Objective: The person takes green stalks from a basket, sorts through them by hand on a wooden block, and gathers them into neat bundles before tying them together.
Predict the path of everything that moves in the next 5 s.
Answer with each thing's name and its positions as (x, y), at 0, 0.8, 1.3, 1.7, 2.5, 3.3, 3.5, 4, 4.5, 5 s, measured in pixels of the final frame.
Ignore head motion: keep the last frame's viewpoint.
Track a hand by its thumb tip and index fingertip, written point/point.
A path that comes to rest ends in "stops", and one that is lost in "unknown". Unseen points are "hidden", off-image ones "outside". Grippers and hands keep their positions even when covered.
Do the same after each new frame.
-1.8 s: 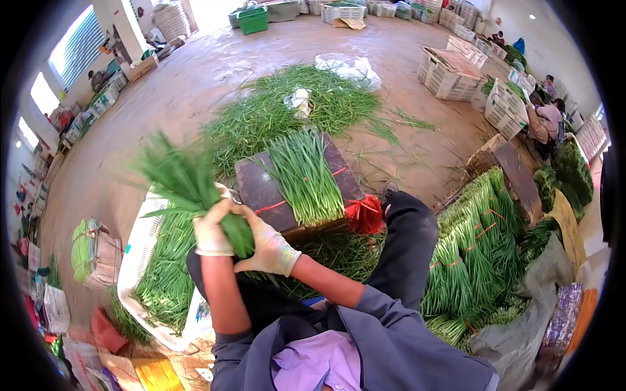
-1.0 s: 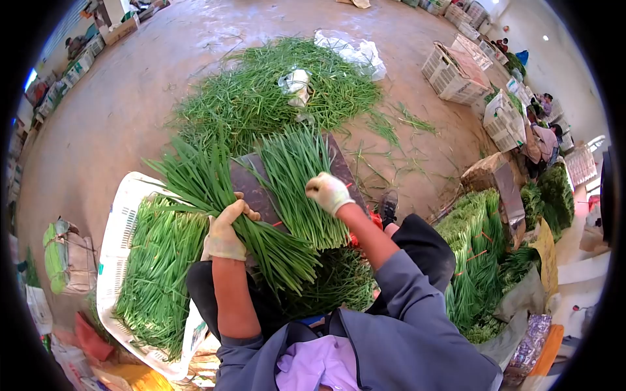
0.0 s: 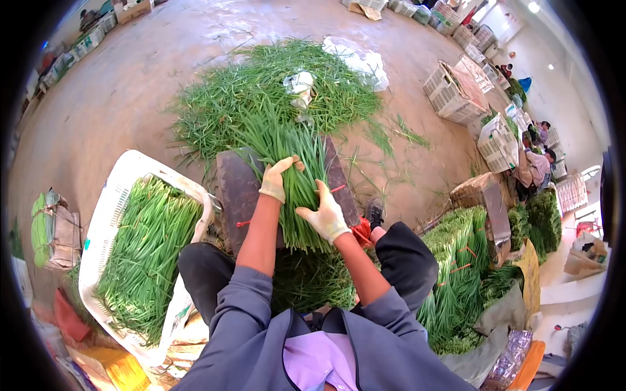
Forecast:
large bundle of green stalks: (313, 171) (294, 182) (298, 190) (297, 188) (297, 181) (296, 185) (295, 185) (298, 183) stops
left hand: (288, 159)/(293, 154) (271, 188)/(260, 180) (286, 236)/(273, 225) (281, 223)/(271, 215) (309, 221)/(271, 207) (300, 215)/(271, 207) (305, 209)/(269, 205) (303, 209)/(268, 203) (283, 203)/(272, 204) (308, 210)/(274, 204)
right hand: (299, 211)/(321, 181) (293, 206)/(312, 182) (334, 213)/(344, 200) (325, 223)/(327, 215) (293, 209)/(295, 206) (320, 197)/(320, 196) (316, 219)/(315, 215) (324, 295)/(316, 289) (302, 230)/(307, 223) (307, 227)/(309, 223)

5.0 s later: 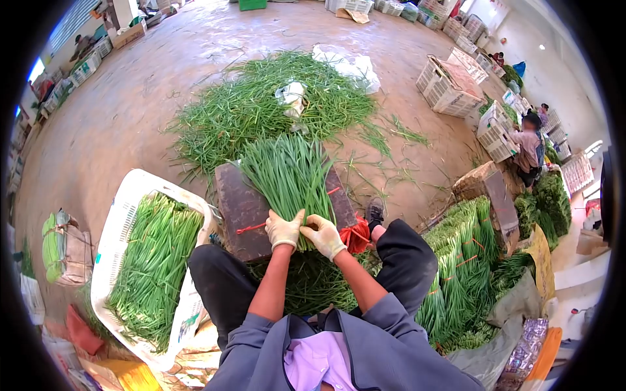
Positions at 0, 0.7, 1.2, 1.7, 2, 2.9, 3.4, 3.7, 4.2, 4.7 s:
thin bunch of green stalks: hidden hidden hidden hidden hidden hidden hidden (140, 236) (155, 239) (159, 252)
left hand: (302, 213)/(271, 210) (304, 216)/(268, 209) (308, 211)/(268, 205) (312, 214)/(272, 208) (312, 216)/(273, 205) (157, 250)/(152, 243) (166, 228)/(150, 218) (151, 226)/(143, 221) (168, 237)/(159, 230) (160, 234)/(169, 228)
right hand: (302, 229)/(304, 225) (341, 204)/(346, 197) (301, 220)/(306, 207) (303, 230)/(318, 208) (312, 225)/(323, 205) (338, 220)/(345, 207) (353, 226)/(358, 211) (321, 218)/(325, 202) (151, 226)/(158, 216) (159, 240)/(160, 238)

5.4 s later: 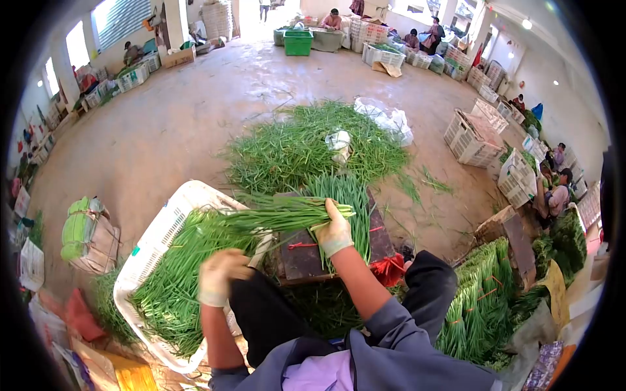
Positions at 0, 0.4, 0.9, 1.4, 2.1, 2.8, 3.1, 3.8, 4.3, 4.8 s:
thin bunch of green stalks: (284, 213) (281, 238) (277, 233) (275, 237) (326, 243) (293, 252) (289, 255) (275, 251) (269, 252) (277, 255)
left hand: (232, 258)/(236, 248) (262, 221)/(265, 209) (276, 217)/(277, 207) (290, 232)/(292, 225) (329, 265)/(329, 261) (302, 245)/(309, 239) (264, 231)/(270, 224) (248, 234)/(252, 228) (239, 234)/(245, 230) (246, 238)/(251, 226)
right hand: (327, 201)/(325, 198) (341, 234)/(330, 230) (325, 251)/(321, 241) (340, 297)/(336, 286) (407, 154)/(399, 160) (350, 253)/(349, 246) (360, 267)/(339, 252) (338, 273)/(333, 275) (344, 319)/(343, 316) (335, 277)/(325, 273)

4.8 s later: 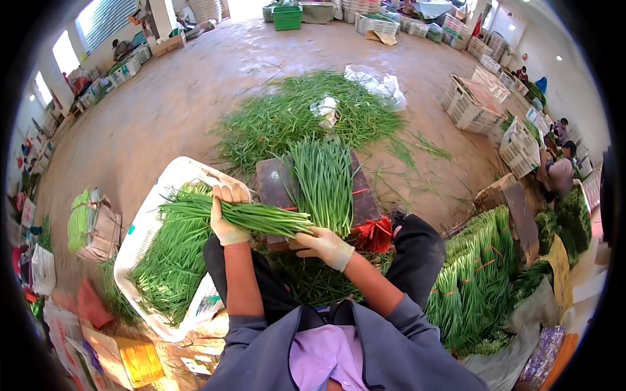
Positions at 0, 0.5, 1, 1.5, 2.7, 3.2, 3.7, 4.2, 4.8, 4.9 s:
thin bunch of green stalks: (242, 215) (234, 214) (242, 218) (230, 217) (235, 218) (240, 219) (237, 219) (245, 216) (273, 192) (265, 197)
left hand: (214, 200)/(217, 188) (215, 197)/(220, 193) (216, 203)/(223, 194) (200, 207)/(207, 192) (205, 204)/(208, 192) (218, 200)/(229, 187) (227, 201)/(235, 192) (239, 201)/(249, 192) (278, 210)/(282, 196) (283, 212)/(284, 200)
right hand: (300, 236)/(293, 233) (297, 269)/(295, 265) (283, 241)/(279, 244) (318, 272)/(319, 260) (300, 254)/(295, 236) (305, 230)/(307, 218) (329, 193)/(316, 197) (288, 251)/(289, 206) (280, 230)/(278, 217) (275, 232)/(275, 216)

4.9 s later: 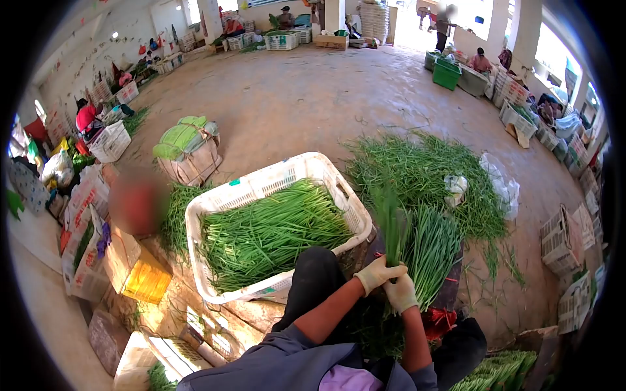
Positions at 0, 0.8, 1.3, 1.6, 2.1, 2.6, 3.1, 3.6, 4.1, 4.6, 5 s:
thin bunch of green stalks: (393, 244) (343, 233) (328, 227) (309, 222) (329, 228) (330, 227) (350, 225) (360, 236) (356, 235) (357, 235) (359, 225)
left hand: (402, 267)/(405, 256) (352, 224)/(359, 222) (336, 219)/(343, 216) (309, 209)/(315, 206) (327, 213)/(335, 210) (323, 210)/(330, 207) (361, 229)/(366, 223) (364, 230)/(369, 220) (363, 229)/(365, 219) (370, 239)/(370, 231) (378, 245)/(379, 236)
right hand: (383, 278)/(390, 264) (383, 298)/(377, 303) (391, 309)/(385, 316) (391, 329)/(391, 332) (386, 282)/(387, 274) (370, 299)/(368, 299) (375, 280)/(387, 262) (381, 280)/(372, 280) (382, 284)/(380, 278) (389, 274)/(401, 259) (376, 283)/(385, 268)

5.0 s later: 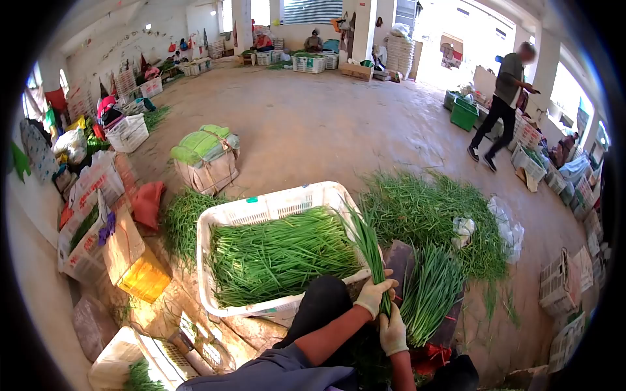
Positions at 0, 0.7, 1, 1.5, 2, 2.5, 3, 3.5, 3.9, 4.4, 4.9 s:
large bundle of green stalks: (432, 291) (432, 291) (432, 291) (433, 297) (439, 294) (443, 296) (435, 288) (439, 291) (438, 291) (442, 313) (441, 316)
thin bunch of green stalks: (373, 259) (384, 268) (411, 284) hidden hidden hidden hidden hidden hidden hidden hidden
red tie string: (398, 299) (398, 299) (398, 299) (398, 299) (398, 299) (398, 299) (398, 299) (410, 298) (407, 297) (431, 296) (430, 294)
left hand: (389, 279)/(389, 271) (398, 288)/(397, 278) (423, 287)/(420, 280) (387, 301)/(390, 295) (390, 308)/(384, 304) (436, 321)/(415, 292) (434, 320)/(414, 292) (431, 321)/(416, 293) (431, 321)/(417, 293) (417, 335)/(421, 300) (418, 345)/(421, 305)
right hand: (382, 315)/(392, 302) (381, 317)/(391, 304) (398, 332)/(403, 326) (429, 319)/(437, 317) (427, 321)/(436, 320) (429, 329)/(435, 328) (430, 319)/(432, 313) (443, 321)/(448, 314) (440, 322)/(441, 323) (427, 334)/(428, 337) (420, 336)/(420, 342)

